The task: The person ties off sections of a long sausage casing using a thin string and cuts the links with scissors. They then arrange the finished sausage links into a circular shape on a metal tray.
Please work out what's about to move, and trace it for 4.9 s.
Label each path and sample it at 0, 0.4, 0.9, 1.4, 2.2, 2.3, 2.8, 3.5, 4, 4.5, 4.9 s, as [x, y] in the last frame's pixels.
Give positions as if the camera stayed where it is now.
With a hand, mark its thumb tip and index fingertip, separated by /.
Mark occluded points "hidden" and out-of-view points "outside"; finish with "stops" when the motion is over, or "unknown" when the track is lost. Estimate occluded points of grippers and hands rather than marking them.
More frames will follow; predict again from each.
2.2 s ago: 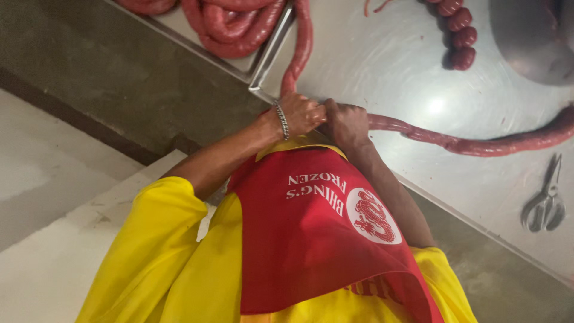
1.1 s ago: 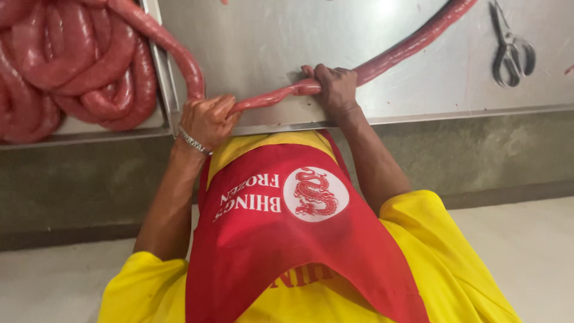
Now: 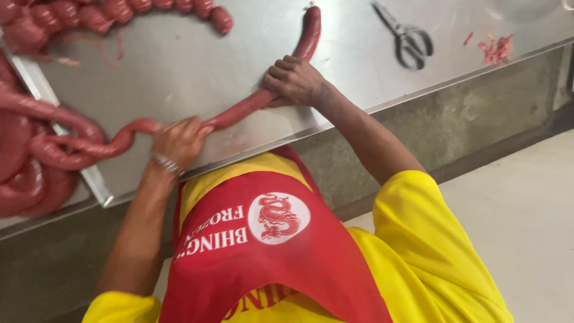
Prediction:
long red sausage: [220, 120] [208, 125] [191, 138] [201, 134] [218, 124] [228, 122] [230, 123] [228, 124] [205, 135] [205, 131] [201, 123]
thin string: hidden hidden [331, 35] [331, 35] [331, 35] [331, 35] [331, 35] [331, 35] [331, 35] [331, 35] [356, 17]
left hand: [211, 127]/[198, 130] [184, 136]/[172, 138] [251, 125]/[231, 104] [272, 127]/[245, 120] [282, 110]/[257, 90] [285, 104]/[267, 89] [293, 108]/[272, 84] [288, 107]/[273, 84] [273, 117]/[250, 104] [272, 117]/[256, 110] [261, 123]/[245, 112]
right hand: [265, 103]/[272, 80] [317, 71]/[326, 41] outside unknown

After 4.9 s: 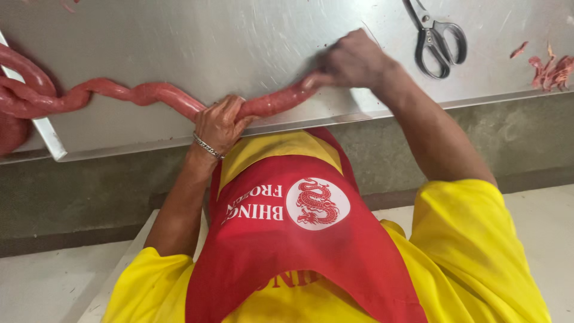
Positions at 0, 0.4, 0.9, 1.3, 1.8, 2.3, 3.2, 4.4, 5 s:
long red sausage: [193, 108] [206, 120] [245, 119] [251, 121] [251, 117] [257, 114] [250, 113] [229, 125] [234, 121]
thin string: [370, 36] [453, 105] [390, 109] [419, 142] [357, 157] [406, 192] [363, 200] hidden [382, 130]
left hand: [256, 118]/[242, 104] [292, 99]/[282, 80] [304, 77]/[304, 80] [290, 66]/[289, 90] [281, 60]/[286, 80] [290, 48]/[287, 73] [275, 49]/[279, 77] [240, 70]/[252, 85] [248, 73]/[257, 87]
right hand: [308, 84]/[325, 69] [490, 101]/[478, 105] [316, 74]/[309, 37] [446, 156]/[451, 151] [373, 167]/[373, 172] [472, 230]/[457, 239] [447, 163]/[454, 158] [286, 44]/[273, 13] [420, 134]/[412, 131]

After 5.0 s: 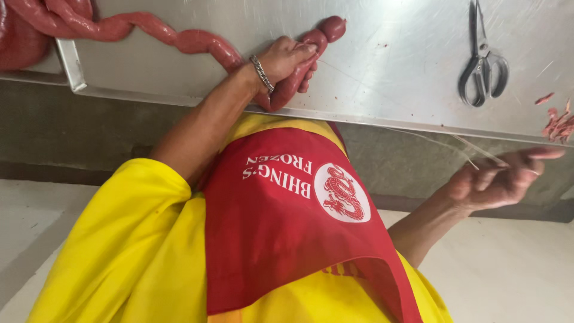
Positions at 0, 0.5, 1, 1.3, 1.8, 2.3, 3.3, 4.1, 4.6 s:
long red sausage: [280, 94] [286, 83] [272, 98] [286, 91] [294, 86] [294, 78] [316, 70] [316, 74] [303, 71]
thin string: [439, 144] [378, 149] [412, 149] [450, 150] [350, 141] [368, 144] [431, 158] [403, 146] [388, 140]
left hand: [312, 48]/[314, 66] [302, 31]/[316, 60] [316, 60]/[305, 80] [318, 57]/[312, 80] [314, 46]/[321, 69] [322, 64]/[305, 80] [335, 56]/[325, 80] [321, 89]/[316, 61] [316, 60]/[306, 86]
right hand: [464, 155]/[458, 150] [386, 163]/[385, 163] [310, 103]/[309, 68] [426, 152]/[422, 144] [363, 162]/[359, 168] [319, 111]/[322, 65] [451, 179]/[457, 172] [413, 104]/[430, 83] [426, 168]/[424, 158]

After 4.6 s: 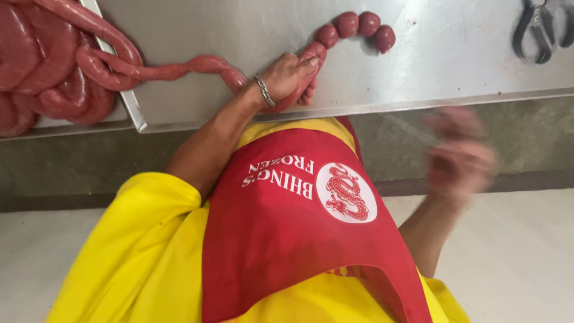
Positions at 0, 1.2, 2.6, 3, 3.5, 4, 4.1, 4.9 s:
long red sausage: [307, 72] [320, 77] [299, 78] [311, 74] [303, 92] [296, 80] [302, 79] [311, 55]
thin string: [408, 128] hidden [382, 134] [398, 135] [431, 138] [390, 131] [408, 127] [422, 142]
left hand: [318, 59]/[313, 86] [327, 89]/[311, 72] [304, 56]/[304, 69] [312, 72]/[314, 84] [313, 69]/[313, 78] [303, 57]/[306, 70] [308, 67]/[310, 76] [321, 50]/[325, 64]
right hand: [458, 155]/[453, 144] [369, 37]/[381, 4] [413, 164]/[409, 168] [376, 32]/[384, 20] [430, 140]/[425, 137] [420, 156]/[416, 159] [469, 141]/[456, 139] [390, 130]/[388, 102]

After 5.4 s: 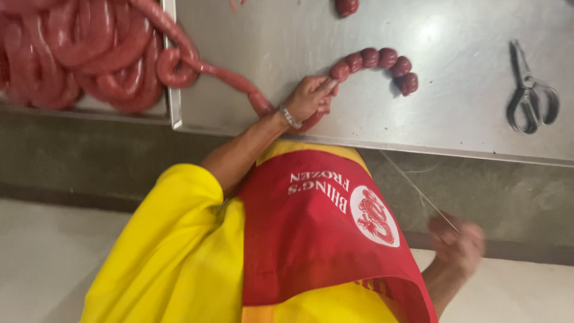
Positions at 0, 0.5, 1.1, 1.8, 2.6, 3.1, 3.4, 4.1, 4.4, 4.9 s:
long red sausage: [323, 97] [334, 106] [348, 89] [305, 80] [301, 102] [347, 94] [354, 93] [337, 82] [334, 83] [329, 81]
thin string: [417, 190] [414, 177] [407, 152] [390, 162] [363, 128] [373, 144] [378, 152] [393, 176] [394, 174] [418, 185]
left hand: [331, 80]/[329, 96] [339, 115]/[345, 116] [363, 89]/[359, 99] [315, 71]/[311, 84] [286, 128]/[270, 104] [355, 104]/[344, 109] [363, 89]/[362, 97] [344, 77]/[342, 89] [339, 74]/[345, 85] [336, 80]/[333, 91]
right hand: [431, 216]/[430, 213] [422, 113]/[449, 96] [401, 170]/[401, 151] [397, 179]/[393, 182] [396, 137]/[424, 115] [427, 73]/[467, 41] [370, 98]/[358, 76] [397, 214]/[395, 213] [410, 199]/[406, 197] [337, 102]/[341, 102]

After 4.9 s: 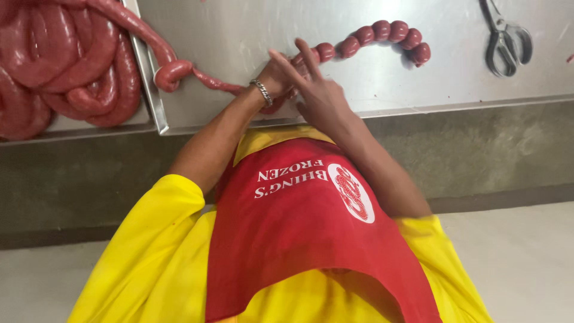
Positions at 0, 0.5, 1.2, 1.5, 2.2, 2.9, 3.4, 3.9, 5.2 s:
long red sausage: [303, 65] [304, 66] [301, 56] [301, 62] [300, 58] [289, 65] [291, 64] [296, 57] [287, 65]
thin string: [414, 155] [446, 163] [413, 143] [396, 132] [384, 129] [402, 159] [408, 157] [414, 156] [445, 130]
left hand: [309, 62]/[308, 74] [306, 66]/[307, 82] [305, 60]/[302, 73] [311, 62]/[310, 72] [304, 61]/[303, 80] [273, 54]/[293, 62] [298, 63]/[299, 72] [295, 60]/[297, 76] [290, 66]/[293, 87]
right hand: [317, 85]/[320, 84] [411, 191]/[405, 189] [403, 64]/[425, 36] [322, 116]/[331, 65] [423, 150]/[424, 138] [426, 167]/[421, 165] [292, 99]/[291, 75] [399, 175]/[392, 174] [540, 145]/[540, 123]

